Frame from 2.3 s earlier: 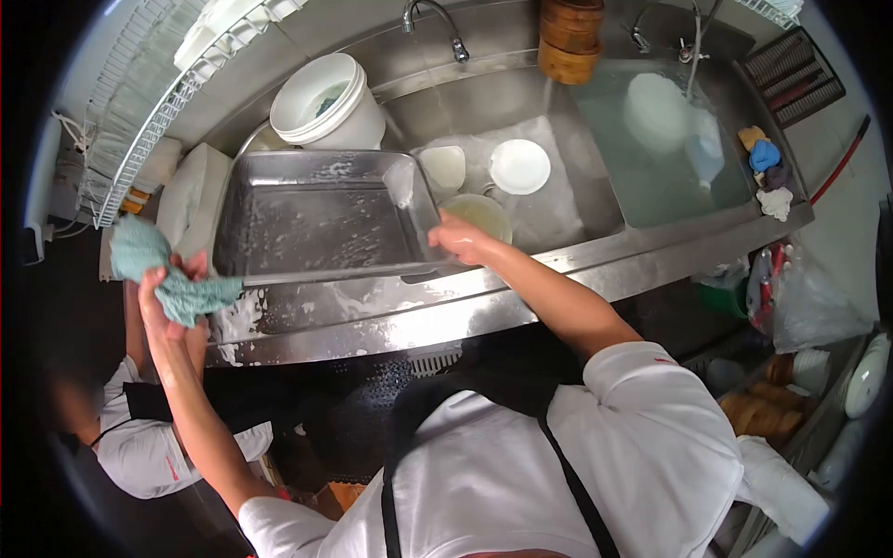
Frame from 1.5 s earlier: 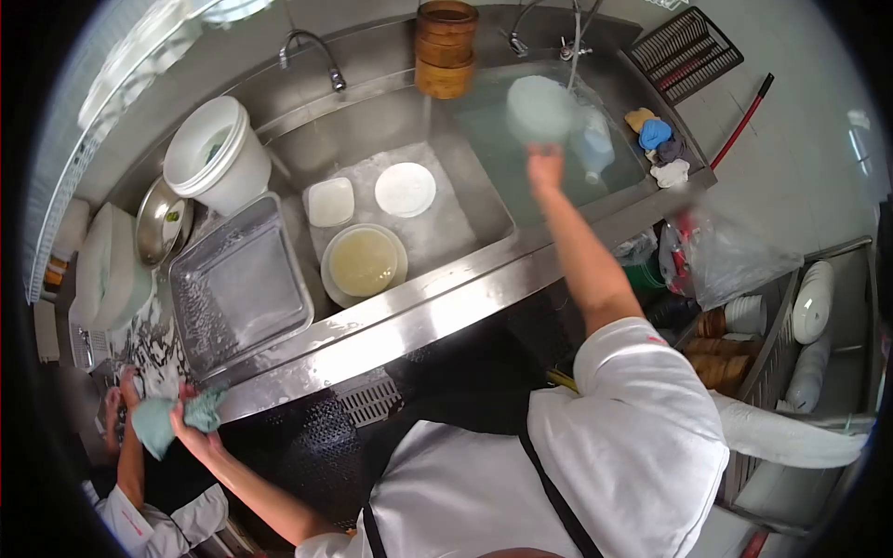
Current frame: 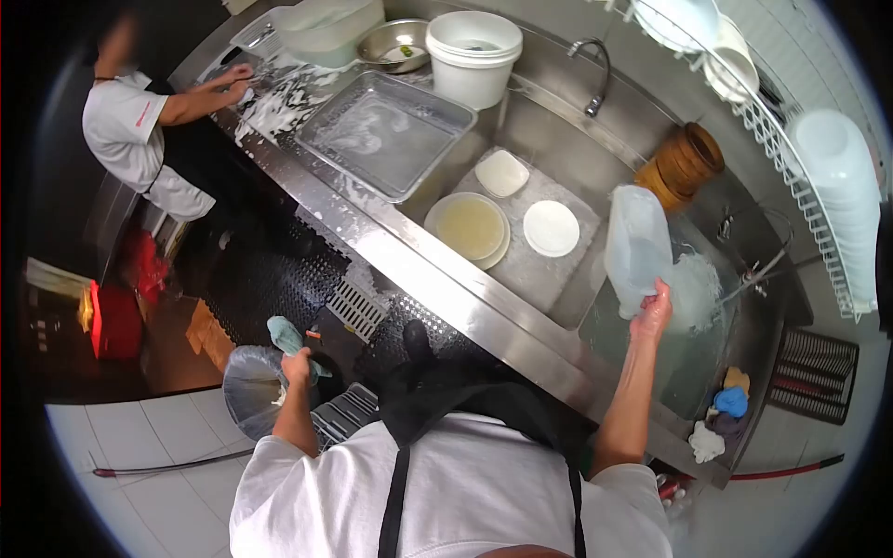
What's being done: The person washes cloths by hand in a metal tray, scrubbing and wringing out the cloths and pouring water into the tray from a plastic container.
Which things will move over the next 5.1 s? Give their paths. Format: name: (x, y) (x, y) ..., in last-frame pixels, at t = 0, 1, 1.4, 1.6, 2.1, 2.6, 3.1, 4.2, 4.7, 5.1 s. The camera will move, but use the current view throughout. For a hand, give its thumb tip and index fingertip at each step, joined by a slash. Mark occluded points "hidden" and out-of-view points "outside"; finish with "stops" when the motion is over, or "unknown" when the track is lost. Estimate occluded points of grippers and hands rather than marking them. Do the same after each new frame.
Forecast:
rectangular metal tray: (386, 135) (386, 135) (386, 135) (386, 135) (386, 135) (396, 147) (470, 183) (519, 163) (398, 151) (408, 149)
teal green cloth: (293, 346) (311, 351) (316, 336) (319, 334) (313, 339) (311, 359) (313, 357) (275, 224) (398, 145) (391, 145)
cut plastic jug scoop: (638, 248) (493, 175) (518, 115) (633, 192) (695, 279) stops
left hand: (308, 352)/(298, 350) (320, 360)/(311, 359) (321, 347)/(312, 345) (323, 347)/(315, 343) (320, 351)/(312, 347) (320, 368)/(312, 367) (319, 367)/(313, 364) (288, 239)/(277, 218) (383, 137)/(370, 116) (395, 216)/(395, 196)
right hand: (659, 278)/(655, 284) (482, 145)/(495, 164) (471, 114)/(501, 111) (603, 176)/(624, 194) (549, 202)/(574, 206) (443, 176)/(442, 173) (547, 222)/(550, 216) (594, 227)/(612, 193) (449, 168)/(476, 166) (669, 346)/(680, 349)

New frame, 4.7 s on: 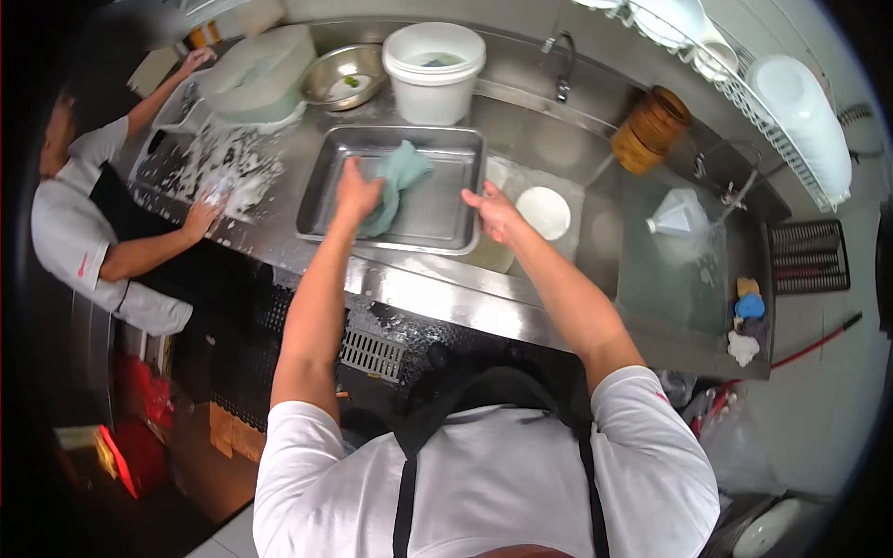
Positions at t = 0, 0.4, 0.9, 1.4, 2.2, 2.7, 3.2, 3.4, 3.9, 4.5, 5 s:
rectangular metal tray: (393, 188) (415, 184) (392, 183) stops
cut plastic jug scoop: (679, 219) (679, 219) (679, 219) (679, 219) (679, 219) (679, 219) (689, 223) (686, 230) (640, 215) (649, 242) (560, 165)
blue cloth: (749, 306) (749, 306) (749, 306) (749, 313) (555, 228) (363, 163) (348, 189) stops
gray-purple cloth: (751, 328) (751, 328) (751, 328) (759, 325) (603, 194) (403, 168) stops
white cloth: (742, 347) (742, 347) (742, 347) (743, 343) (594, 268) (422, 198) stops
mustard yellow cloth: (746, 287) (746, 287) (746, 287) (752, 292) (497, 146) (335, 154) stops
left hand: (381, 180)/(356, 162) (429, 257)/(421, 237) (731, 308)/(736, 269) (761, 324)/(757, 299) (621, 255)/(564, 188) (385, 170)/(356, 148) (524, 185)/(500, 149) (624, 235)/(631, 208) (643, 278)/(638, 262) (638, 230)/(637, 225) (519, 123)/(522, 122)
right hand: (464, 193)/(481, 181) (701, 284)/(707, 283) (757, 319)/(755, 338) (759, 326)/(766, 331) (636, 251)/(630, 189) (476, 182)/(483, 163) (707, 224)/(722, 209) (697, 216)/(691, 196) (663, 250)/(671, 248) (692, 258)/(686, 263) (628, 168)/(622, 178)

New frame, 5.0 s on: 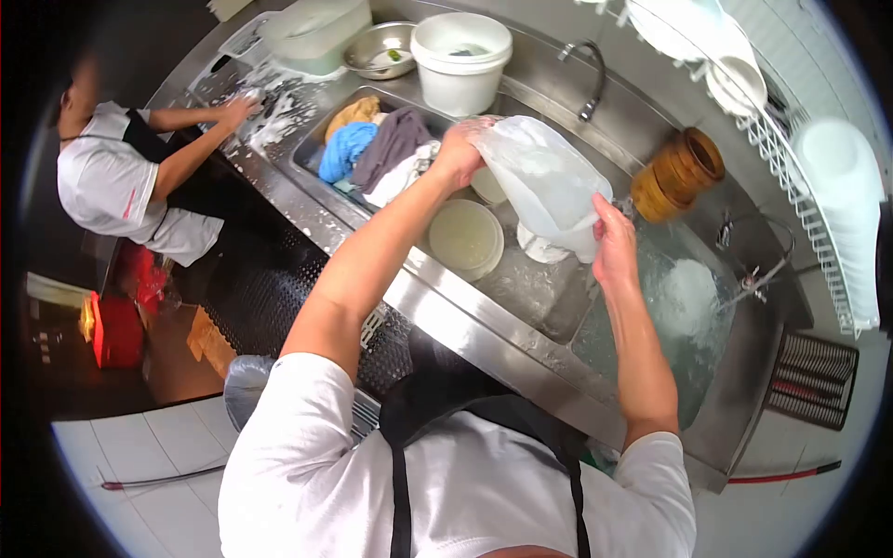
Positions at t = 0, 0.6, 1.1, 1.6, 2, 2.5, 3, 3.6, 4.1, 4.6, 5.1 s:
cut plastic jug scoop: (544, 181) (470, 139) (451, 64) (670, 214) (685, 297) (634, 301) (654, 269) (511, 162) (472, 136) (418, 66) (646, 203)
gray-purple cloth: (391, 145) (381, 145) (373, 130) (418, 138) (433, 154) (403, 109) stops
white cloth: (406, 176) (406, 176) (406, 176) (406, 176) (400, 173) (393, 170) (380, 120) (415, 140) (424, 168) (419, 155) (419, 155)
left hand: (497, 124)/(502, 124) (403, 164)/(393, 110) (380, 93)/(369, 93) (414, 153)/(434, 131) (428, 203)/(425, 144) (416, 176)/(377, 128) (388, 65)/(371, 64) (412, 165)/(398, 130) (414, 176)/(411, 144) (358, 96)/(360, 85) (360, 119)/(359, 76)
right hand: (598, 197)/(591, 208) (481, 112)/(495, 131) (412, 97)/(443, 77) (659, 231)/(674, 248) (637, 313)/(646, 317) (645, 318)/(640, 320) (670, 314)/(667, 320) (541, 167)/(542, 179) (467, 121)/(489, 135) (373, 103)/(404, 87) (631, 231)/(650, 252)

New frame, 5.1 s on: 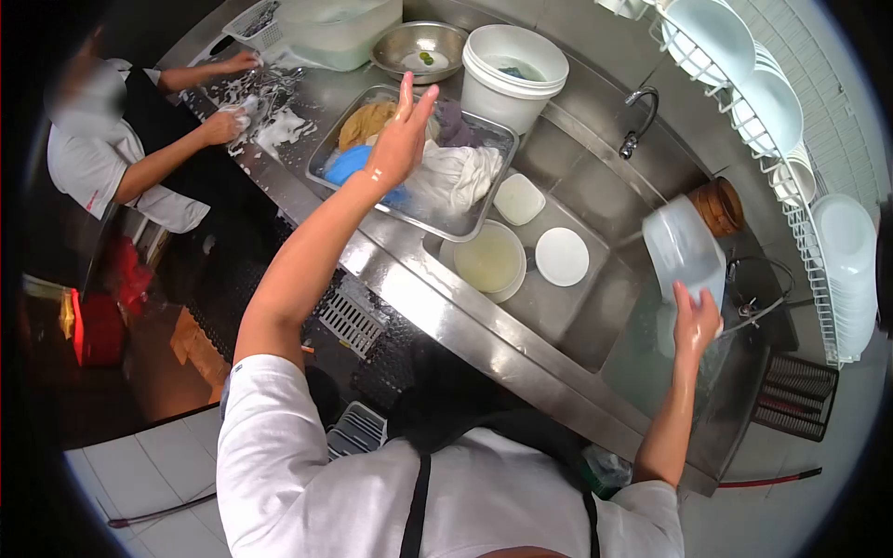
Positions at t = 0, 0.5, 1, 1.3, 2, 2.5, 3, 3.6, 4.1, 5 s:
cut plastic jug scoop: (684, 251) (679, 353) (666, 349) (660, 349) (653, 353) (651, 365) (647, 358) (659, 355) (675, 299) (474, 142)
left hand: (419, 135)/(431, 87) (468, 172)/(493, 158) (380, 164)/(331, 148) (344, 162)/(292, 143) (305, 141)/(267, 136) (306, 141)/(266, 139) (332, 141)/(288, 132) (434, 178)/(464, 142) (468, 198)/(469, 157) (414, 136)/(401, 114)
right hand: (681, 284)/(692, 301) (679, 364)/(683, 384) (659, 364)/(675, 377) (654, 363)/(670, 376) (648, 364)/(668, 374) (646, 369)/(666, 379) (633, 372)/(650, 378) (669, 379)/(667, 381) (690, 345)/(692, 342) (512, 137)/(524, 154)

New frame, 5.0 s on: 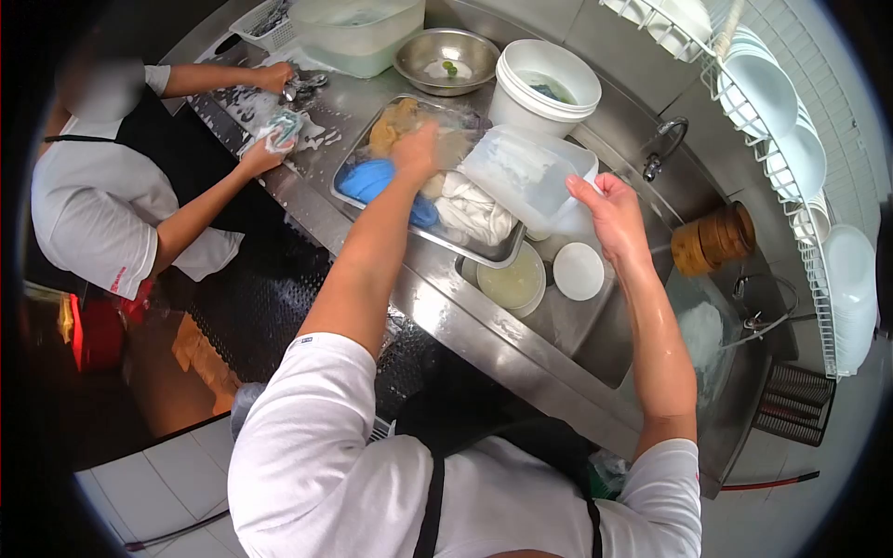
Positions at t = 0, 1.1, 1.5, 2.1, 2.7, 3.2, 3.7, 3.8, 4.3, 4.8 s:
cut plastic jug scoop: (530, 179) (708, 306) (698, 354) (674, 360) (692, 339) (652, 271) (560, 211) (554, 204) (536, 194) (708, 361)
blue cloth: (377, 186) (377, 186) (377, 186) (385, 191) (401, 195) (437, 120) (451, 150) (450, 151) (446, 157) (449, 161)
white cloth: (474, 211) (474, 211) (506, 183) (510, 194) stops
beige cloth: (440, 144) (419, 190) stops
left hand: (446, 154)/(433, 131) (505, 192)/(490, 165) (519, 148)/(480, 150) (431, 178)/(399, 162) (381, 179)/(384, 165) (419, 93)/(405, 100) (472, 194)/(466, 156) (473, 197)/(471, 159) (479, 195)/(477, 161) (473, 188)/(470, 167)
right hand: (570, 178)/(578, 192) (698, 324)/(714, 334) (670, 375)/(673, 376) (671, 371)/(664, 376) (701, 368)/(698, 378) (662, 262)/(661, 276) (612, 209)/(607, 225) (607, 203)/(603, 218) (578, 195)/(611, 200) (702, 332)/(723, 329)

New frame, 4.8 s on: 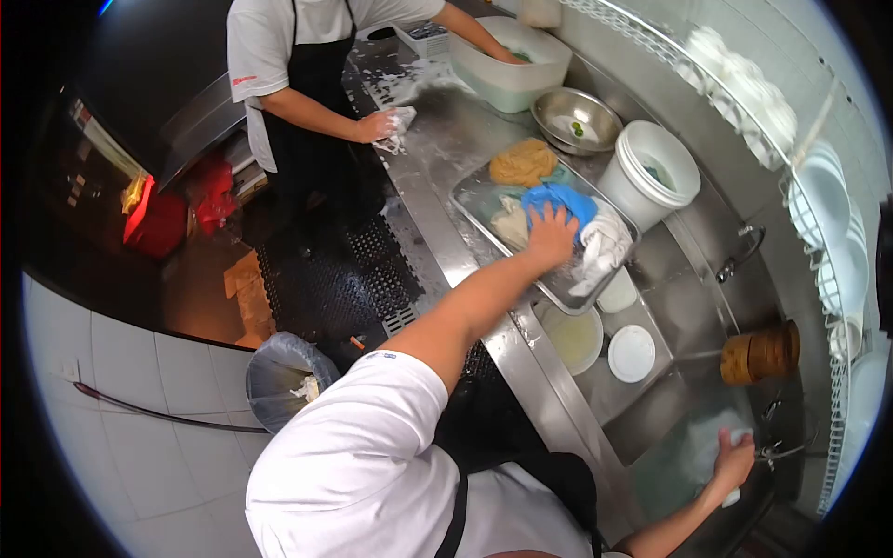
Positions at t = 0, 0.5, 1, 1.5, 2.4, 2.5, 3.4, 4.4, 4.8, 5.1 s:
cut plastic jug scoop: (721, 451) (674, 447) (671, 461) (666, 479) stops
blue cloth: (558, 205) (553, 205) (560, 208) (577, 151) (598, 174) (594, 171) (545, 215) (544, 197) (617, 131) (567, 138)
left hand: (569, 237)/(571, 219) (560, 247)/(568, 217) (553, 220)/(553, 199) (607, 100)/(608, 98) (538, 120)/(549, 122) (564, 86)/(575, 96) (528, 222)/(537, 191) (558, 156)/(560, 158) (622, 47)/(638, 55) (494, 83)/(524, 93)
right hand: (724, 430)/(743, 433) (662, 453)/(670, 456) (656, 449)/(662, 450) (585, 194)/(603, 181) (697, 163)/(697, 152) (684, 166)/(685, 155) (548, 215)/(565, 191) (550, 194)/(573, 170) (575, 155)/(598, 141) (603, 152)/(612, 141)

